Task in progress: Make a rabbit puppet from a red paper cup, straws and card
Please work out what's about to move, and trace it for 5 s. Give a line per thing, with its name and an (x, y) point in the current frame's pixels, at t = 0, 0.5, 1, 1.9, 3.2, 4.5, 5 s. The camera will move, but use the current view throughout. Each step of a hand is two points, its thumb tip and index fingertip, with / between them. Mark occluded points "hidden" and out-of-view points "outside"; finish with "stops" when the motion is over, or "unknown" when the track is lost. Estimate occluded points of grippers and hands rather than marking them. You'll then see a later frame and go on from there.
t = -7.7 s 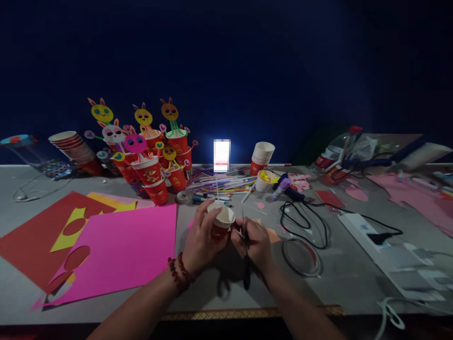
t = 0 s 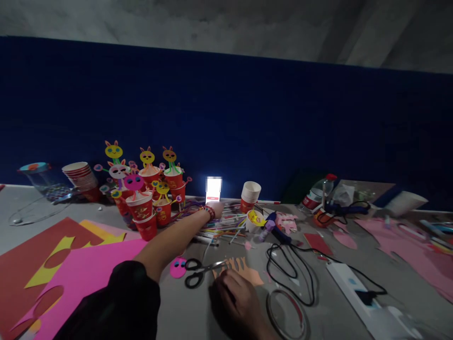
pale blue straw: hidden hidden (224, 282) (164, 292) (185, 315) (213, 230) hidden
purple straw: hidden hidden hidden hidden hidden (223, 235) (238, 225)
purple straw: hidden hidden hidden hidden hidden (225, 227) (243, 217)
left hand: (223, 217)/(222, 211) (210, 206)/(209, 204) (195, 312)/(194, 313) (162, 240)/(166, 248) (213, 274)/(213, 280) (215, 249)/(210, 238) unknown
right hand: (222, 284)/(219, 293) (226, 287)/(219, 286) (231, 270)/(233, 273) (220, 290)/(212, 297) (200, 222)/(197, 220) (222, 215)/(226, 213) (242, 210)/(245, 215)

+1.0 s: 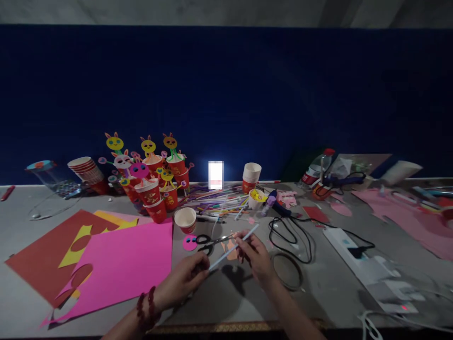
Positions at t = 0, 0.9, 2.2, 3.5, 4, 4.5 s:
pale blue straw: (232, 248) (182, 257) (201, 276) (219, 206) hidden hidden
purple straw: hidden hidden hidden (228, 212) (242, 202) (248, 208)
purple straw: hidden hidden hidden (230, 205) (246, 194) (258, 198)
left hand: (209, 272)/(209, 273) (174, 217)/(179, 224) (222, 244)/(223, 249) (222, 222)/(217, 214) unknown
right hand: (238, 238)/(240, 241) (229, 255)/(223, 261) (206, 204)/(203, 203) (226, 195)/(230, 193) (245, 188)/(248, 192) (264, 188)/(261, 190)

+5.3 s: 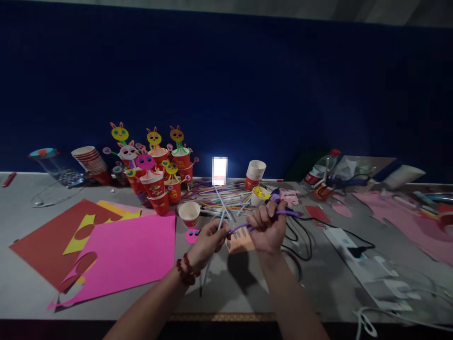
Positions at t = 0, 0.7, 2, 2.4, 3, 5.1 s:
pale blue straw: (213, 247) (207, 246) (214, 258) (215, 260) (209, 264) (211, 257)
purple straw: (251, 224) (235, 216) (253, 234) (252, 243) (246, 246) (256, 258)
purple straw: (277, 214) (276, 216) (270, 228) (263, 240) hidden (356, 289)
left hand: (232, 226)/(229, 234) (222, 230)/(223, 239) (233, 239)/(231, 232) (233, 241)/(234, 236) (227, 243)/(229, 231) (230, 244)/(228, 246)
right hand: (282, 199)/(272, 215) (272, 212)/(269, 215) (246, 232)/(248, 233) (242, 236)/(242, 231) unknown

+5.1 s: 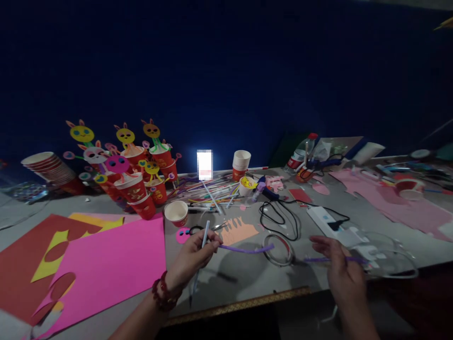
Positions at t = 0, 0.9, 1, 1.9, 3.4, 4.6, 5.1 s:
pale blue straw: (200, 258) (192, 243) (192, 246) (196, 248) (195, 244) (187, 243) (192, 246)
purple straw: (246, 250) (214, 247) (212, 248) (213, 252) (210, 256) (203, 243) (208, 249)
purple straw: (336, 261) (219, 251) (216, 252) (217, 256) (214, 255) (211, 240) (217, 247)
left hand: (219, 241)/(218, 243) (206, 221)/(204, 215) (205, 221)/(203, 215) (209, 227)/(211, 228) (210, 229)/(211, 233) (189, 220)/(193, 220) (201, 230)/(205, 229)
right hand: (331, 244)/(312, 242) (208, 236)/(211, 229) (208, 237)/(210, 229) (208, 240)/(213, 234) (208, 263)/(216, 266) (269, 262)/(279, 283) (243, 265)/(240, 263)

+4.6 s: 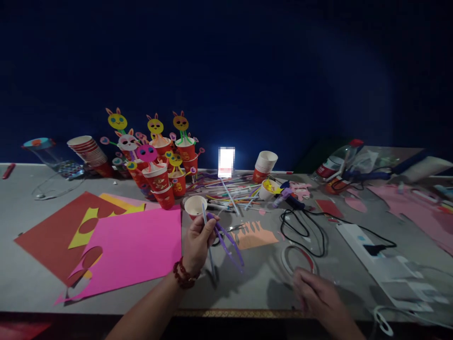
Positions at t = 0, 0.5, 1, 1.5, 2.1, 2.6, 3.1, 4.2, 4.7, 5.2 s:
pale blue straw: (209, 241) (214, 245) (211, 246) (212, 246) (212, 249) (214, 242) (207, 241) (219, 247) (220, 249) hidden
purple straw: (225, 244) (230, 251) (226, 246) (226, 247) (224, 244) (232, 258) (223, 247) (228, 250) stops
purple straw: (233, 243) (239, 251) (233, 245) (231, 245) (231, 241) (239, 244) (231, 238) (232, 252) (230, 250) (229, 245)
left hand: (213, 218)/(215, 219) (223, 230)/(227, 230) (221, 231)/(224, 232) (220, 230)/(223, 231) (219, 222)/(222, 223) (217, 225)/(220, 224) (213, 216)/(215, 215) (218, 222)/(229, 221) (225, 225)/(228, 220) unknown
right hand: (294, 277)/(303, 302) (266, 276)/(261, 272) (235, 263)/(238, 268) (233, 265)/(238, 267) (234, 264)/(231, 265) (256, 279)/(254, 283) (332, 313)/(340, 314) (224, 235)/(226, 239) (225, 236)/(224, 237) (227, 232)/(228, 240)

